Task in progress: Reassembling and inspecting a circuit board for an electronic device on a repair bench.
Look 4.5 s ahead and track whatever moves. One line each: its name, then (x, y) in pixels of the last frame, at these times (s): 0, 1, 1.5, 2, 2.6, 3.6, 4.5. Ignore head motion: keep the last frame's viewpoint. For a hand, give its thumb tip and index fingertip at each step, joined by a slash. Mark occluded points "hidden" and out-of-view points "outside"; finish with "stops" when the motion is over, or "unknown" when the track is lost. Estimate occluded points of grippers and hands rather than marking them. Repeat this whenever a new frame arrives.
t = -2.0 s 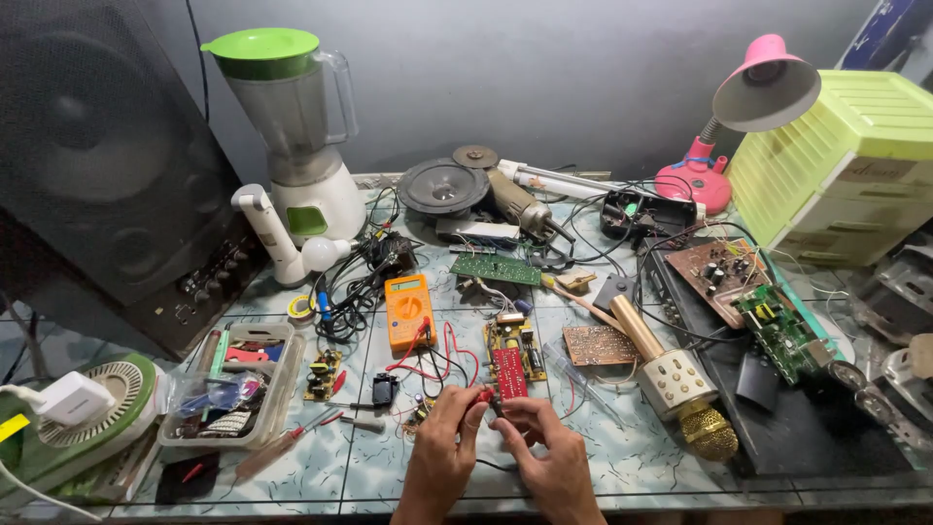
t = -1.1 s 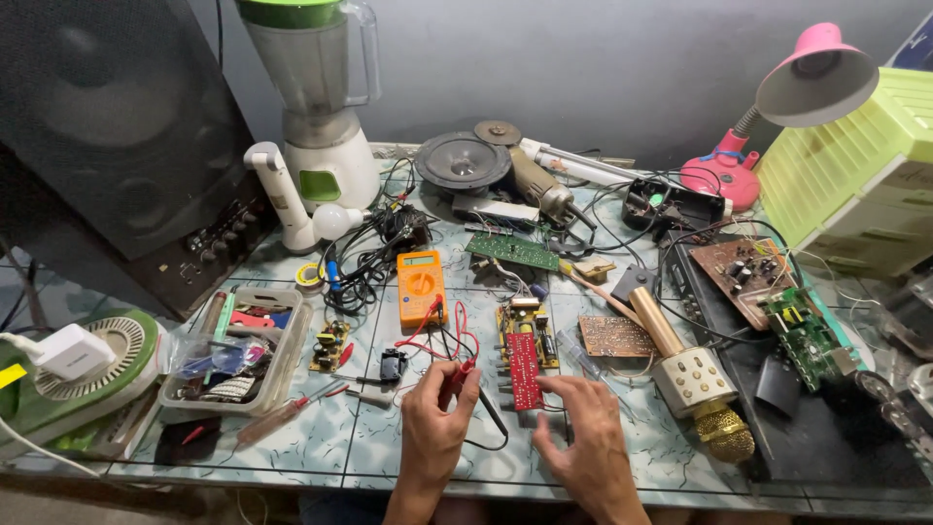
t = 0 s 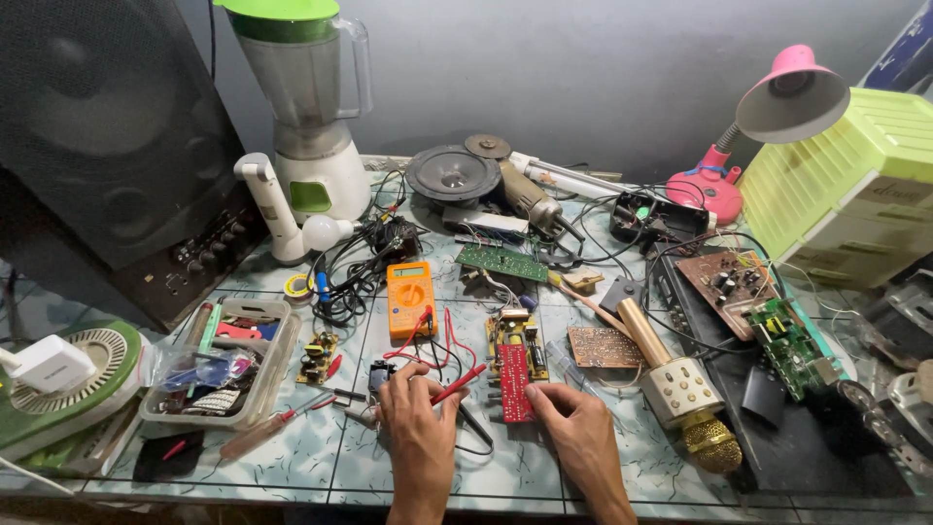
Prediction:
red circuit board with knobs: (513, 382) (577, 378) (601, 372) (590, 383) (580, 385) (585, 379) (582, 370)
red multimeter probe: (459, 384) (480, 400) hidden hidden hidden hidden hidden
left hand: (459, 399)/(440, 395) (445, 434)/(483, 408) (591, 359)/(583, 347) (566, 367)/(574, 371) (564, 364)/(558, 367) (577, 378)/(573, 360) (571, 391)/(557, 345)
right hand: (529, 390)/(521, 394) (589, 394)/(578, 390) (597, 388)/(592, 385) (569, 387)/(573, 372) (570, 396)/(571, 383) (578, 390)/(584, 369) (588, 391)/(594, 370)

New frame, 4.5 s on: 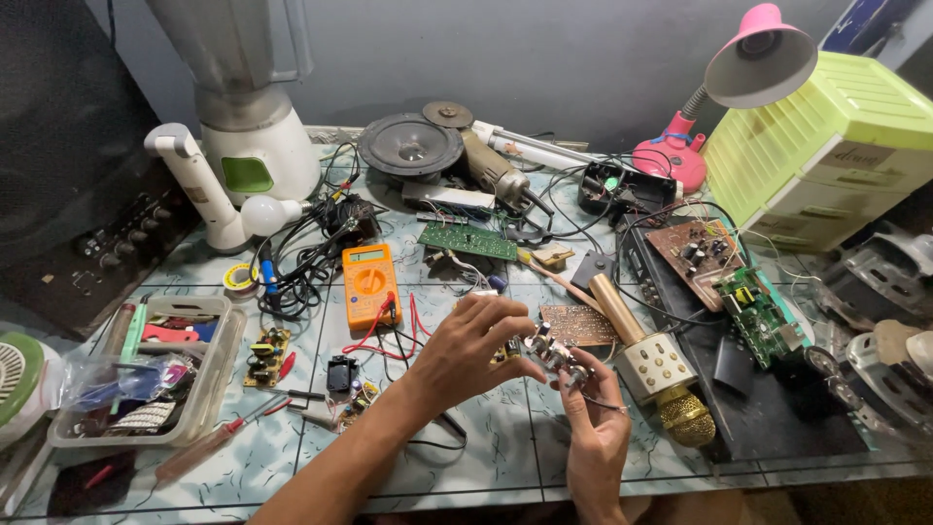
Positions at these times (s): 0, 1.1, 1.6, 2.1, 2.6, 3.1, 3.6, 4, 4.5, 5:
red circuit board with knobs: (557, 356) (549, 342) stops
left hand: (546, 379)/(530, 331) (524, 330)/(505, 341) (521, 337)/(508, 339) (521, 335)/(507, 343) (520, 336)/(504, 343) (519, 339)/(505, 341) (516, 335)/(507, 338) (520, 336)/(504, 339) (520, 335)/(508, 338) (537, 363)/(527, 341)

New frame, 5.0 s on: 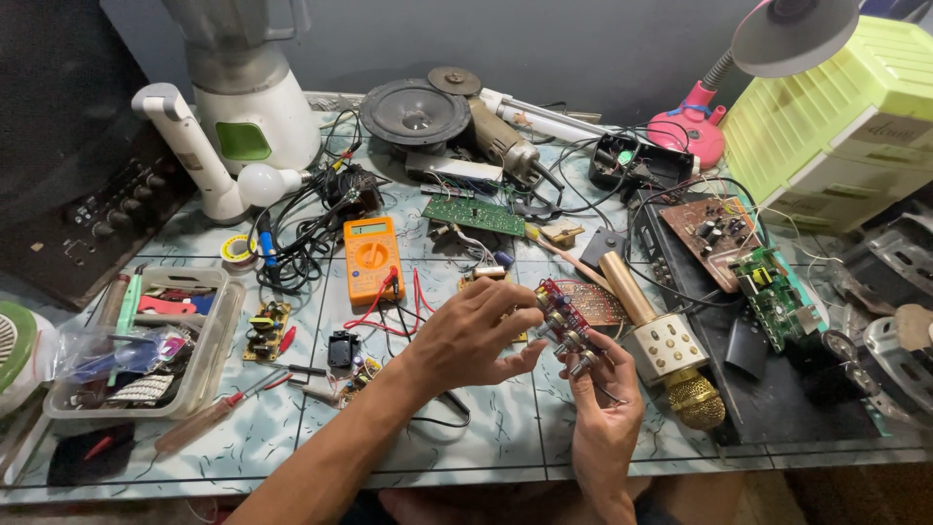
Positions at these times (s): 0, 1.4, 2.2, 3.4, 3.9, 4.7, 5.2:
left hand: (548, 343)/(539, 321) (533, 327)/(539, 326) (552, 353)/(555, 333) (553, 349)/(561, 344) (568, 385)/(558, 343) (563, 366)/(564, 365) (573, 381)/(571, 355)

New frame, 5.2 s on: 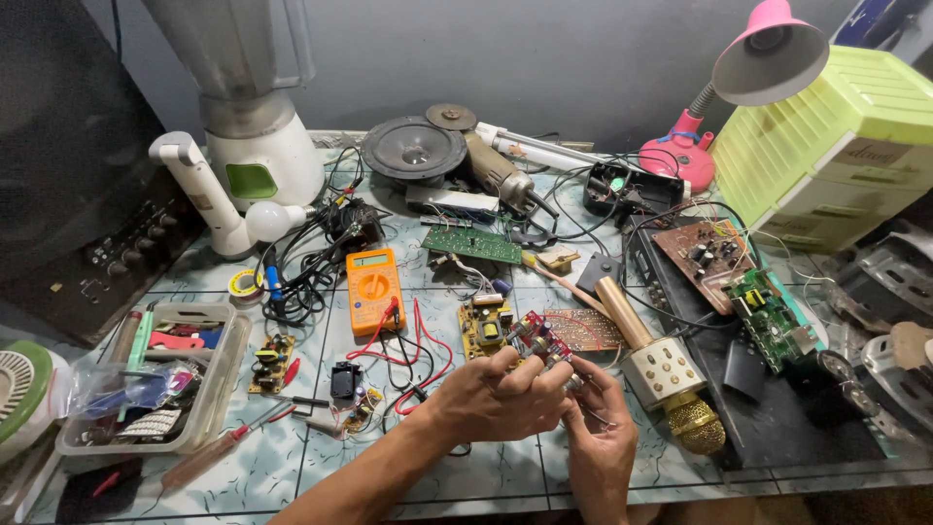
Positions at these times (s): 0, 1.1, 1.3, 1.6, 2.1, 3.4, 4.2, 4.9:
red circuit board with knobs: (544, 343) (551, 347) (552, 347) (556, 347) (556, 346) (552, 361) (540, 350) (541, 362)
left hand: (566, 408)/(563, 382) (526, 345)/(502, 330) (518, 338)/(506, 325) (523, 332)/(519, 317) (528, 334)/(508, 331) (512, 361)/(490, 341) (551, 378)/(515, 353) (543, 384)/(518, 366)
right hand: (561, 398)/(571, 362) (559, 388)/(574, 358) (559, 391)/(576, 359) (559, 388)/(576, 358) (564, 387)/(578, 357) (559, 394)/(572, 373) (556, 382)/(567, 365) (558, 408)/(564, 385)

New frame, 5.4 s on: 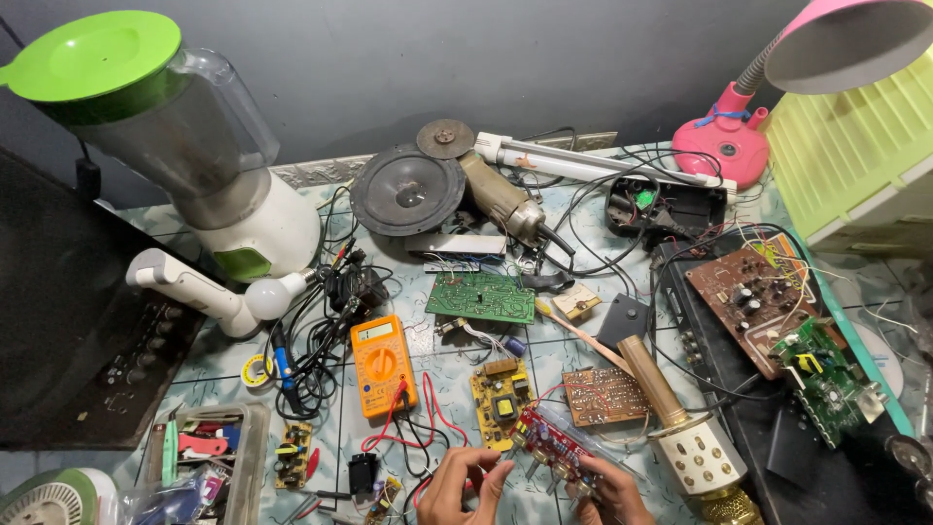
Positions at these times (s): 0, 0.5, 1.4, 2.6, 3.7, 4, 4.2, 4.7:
left hand: (508, 457)/(500, 463) (510, 448)/(508, 453) (514, 462)/(511, 467) (532, 479)/(529, 478) (555, 493)/(550, 493) (555, 491)/(551, 494) (557, 492)/(550, 493) (556, 492)/(542, 496)

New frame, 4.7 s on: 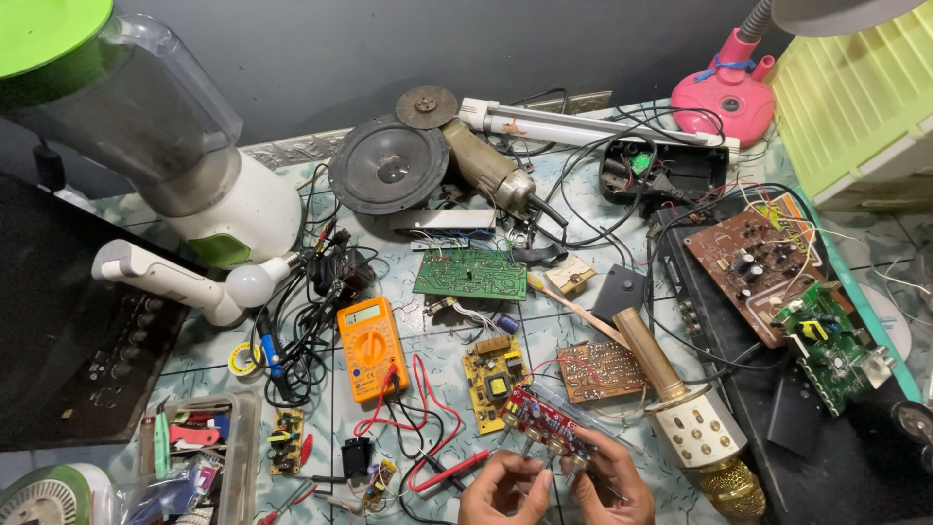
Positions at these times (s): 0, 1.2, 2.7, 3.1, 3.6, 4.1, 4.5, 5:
left hand: (551, 469)/(537, 473) (574, 484)/(562, 487) (542, 467)/(539, 477) (535, 461)/(536, 476) (522, 456)/(522, 465) (498, 442)/(505, 458) (501, 446)/(500, 448) (500, 447)/(498, 446)

